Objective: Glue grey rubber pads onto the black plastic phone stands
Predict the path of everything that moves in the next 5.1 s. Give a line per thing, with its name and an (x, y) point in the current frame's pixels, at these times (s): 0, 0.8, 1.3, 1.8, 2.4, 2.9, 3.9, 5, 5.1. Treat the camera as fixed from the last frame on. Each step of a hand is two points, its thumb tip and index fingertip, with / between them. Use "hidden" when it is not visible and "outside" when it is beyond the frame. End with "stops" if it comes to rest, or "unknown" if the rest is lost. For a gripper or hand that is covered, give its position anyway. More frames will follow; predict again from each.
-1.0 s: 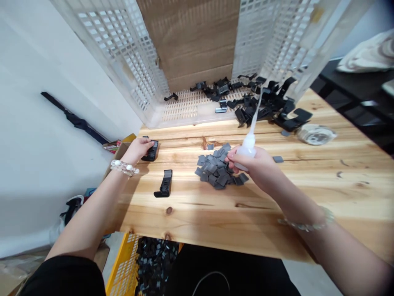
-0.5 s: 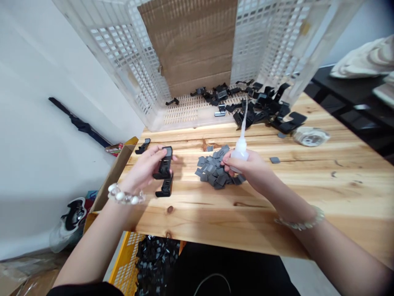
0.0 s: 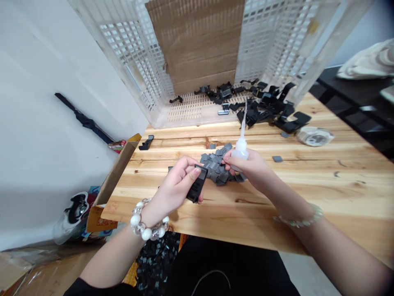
white glue bottle with long nozzle: (241, 148) (241, 148) (243, 147) (244, 146) (246, 144) (250, 142) (276, 131) (249, 145) (252, 143)
black plastic phone stand: (197, 184) (134, 158) hidden hidden hidden hidden hidden hidden hidden
black plastic phone stand: (170, 170) (170, 170) (170, 170) (170, 170) (150, 138) (145, 139) stops
black plastic phone stand: hidden hidden hidden hidden hidden hidden (240, 135) (201, 161) (203, 163)
left hand: (205, 167)/(199, 169) (145, 143)/(140, 148) (156, 154)/(146, 159) unknown
right hand: (223, 159)/(225, 161) (223, 159)/(226, 159) (224, 158)/(228, 159) (224, 158)/(228, 161) (227, 155)/(230, 157) (233, 151)/(235, 153) (255, 137)/(257, 135) (240, 154)/(241, 153) (235, 152)/(241, 150)

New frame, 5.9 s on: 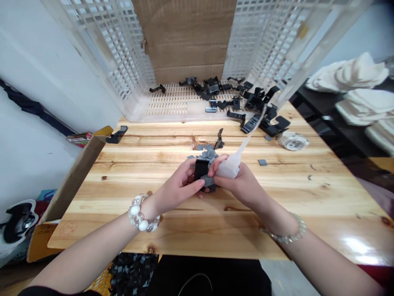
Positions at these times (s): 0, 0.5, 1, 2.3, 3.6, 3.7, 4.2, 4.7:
white glue bottle with long nozzle: (230, 165) (230, 162) (219, 167) (260, 134) (260, 149) stops
black plastic phone stand: (202, 173) (198, 172) (197, 174) (192, 170) (195, 173) stops
left hand: (206, 180)/(206, 164) (203, 180)/(202, 162) (204, 180)/(207, 165) (196, 166)/(198, 165) (198, 172)/(200, 168) stops
right hand: (212, 178)/(215, 173) (210, 175)/(215, 169) (200, 179)/(209, 175) (256, 135)/(261, 132) (254, 149)/(261, 148) (254, 149)/(260, 148) (252, 149)/(258, 147) (250, 151)/(256, 148)

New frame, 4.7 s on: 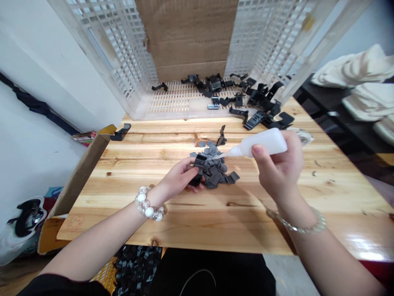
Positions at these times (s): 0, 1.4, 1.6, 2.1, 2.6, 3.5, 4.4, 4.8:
white glue bottle with long nozzle: (261, 144) (252, 153) (253, 153) (254, 139) (216, 166) (224, 162) (228, 157) (223, 162)
black plastic phone stand: (198, 170) (197, 172) (197, 172) (198, 166) (203, 169) (205, 173) (206, 174) (201, 180)
left hand: (202, 168)/(203, 166) (199, 167)/(201, 157) (198, 167)/(200, 157) (201, 164)/(201, 154) (206, 168)/(209, 165) (208, 173)/(214, 165) (209, 176)/(213, 169) (206, 169)/(205, 170)
right hand: (253, 146)/(259, 143) (240, 157)/(250, 151) (240, 157)/(250, 151) (239, 146)/(254, 141) (207, 169)/(206, 166) (213, 163)/(215, 163) (211, 166)/(218, 161) (207, 171)/(212, 167)

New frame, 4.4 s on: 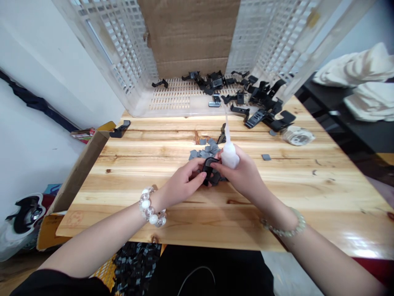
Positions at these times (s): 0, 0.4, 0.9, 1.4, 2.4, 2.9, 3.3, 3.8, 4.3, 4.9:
white glue bottle with long nozzle: (229, 155) (224, 160) (232, 153) (231, 153) (237, 148) (231, 148) (231, 146) (245, 145) (259, 138) (230, 148)
black plastic phone stand: (208, 171) (202, 177) (196, 177) (194, 175) (168, 145) (135, 135) (136, 133) stops
black plastic phone stand: hidden hidden hidden hidden hidden hidden hidden hidden (238, 112) (205, 177)
left hand: (209, 174)/(214, 167) (207, 167)/(206, 168) (199, 165)/(204, 164) (202, 162)/(203, 164) (172, 145)/(174, 143) (145, 126)/(142, 122) unknown
right hand: (212, 164)/(218, 159) (207, 169)/(213, 164) (215, 158)/(222, 158) (214, 159)/(221, 159) (218, 156)/(226, 155) (219, 154)/(222, 153) (222, 152)/(224, 153) (236, 148)/(235, 143) (244, 137)/(244, 140) (217, 158)/(221, 153)

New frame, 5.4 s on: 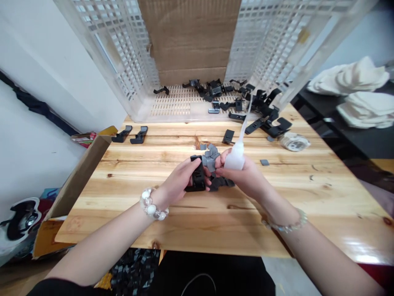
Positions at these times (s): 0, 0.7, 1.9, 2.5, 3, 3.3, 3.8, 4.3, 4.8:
white glue bottle with long nozzle: (236, 156) (238, 160) (225, 164) (221, 167) (230, 161) (223, 167) (226, 166) (235, 156) (226, 162)
black plastic phone stand: (196, 174) (203, 178) (201, 179) (204, 186) (201, 181) (203, 181) (202, 184) (213, 173) (210, 170)
grey rubber pad: hidden (215, 171) (205, 179) hidden hidden hidden (205, 178) (213, 165) hidden
left hand: (204, 158)/(207, 169) (212, 168)/(213, 169) (206, 165)/(209, 168) (219, 178)/(213, 171) (215, 184)/(209, 164) (211, 189)/(209, 163) (204, 194)/(212, 163) (219, 179)/(222, 179) (217, 175)/(221, 170)
right hand: (216, 171)/(223, 164) (218, 171)/(224, 164) (207, 176)/(213, 168) (207, 180)/(210, 172) (211, 170)/(218, 167) (208, 180)/(210, 171) (209, 178)/(213, 169) (217, 165)/(226, 160) (212, 170)/(219, 167)

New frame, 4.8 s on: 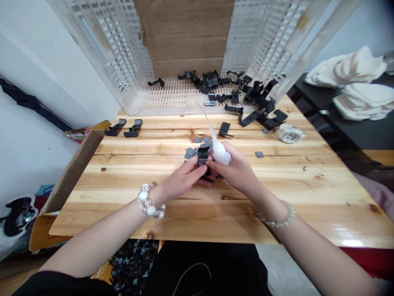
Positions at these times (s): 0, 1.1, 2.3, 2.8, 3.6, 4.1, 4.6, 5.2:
white glue bottle with long nozzle: (220, 153) (239, 135) (271, 133) (269, 134) (269, 134) (270, 134) (271, 135) (246, 137)
black plastic phone stand: (204, 162) (196, 160) (200, 168) (200, 169) (200, 169) (200, 170) (199, 170) (199, 160)
left hand: (211, 166)/(215, 161) (204, 156)/(205, 160) (205, 166)/(207, 169) (206, 167)/(207, 168) (205, 168)/(207, 169) (204, 168)/(207, 170) (205, 167)/(208, 170) (205, 159)/(206, 155)
right hand: (206, 162)/(213, 158) (244, 127)/(244, 134) (262, 127)/(266, 129) (258, 130)/(264, 129) (259, 129)/(266, 132) (259, 129)/(269, 131) (259, 131)/(268, 130) (240, 145)/(249, 134)

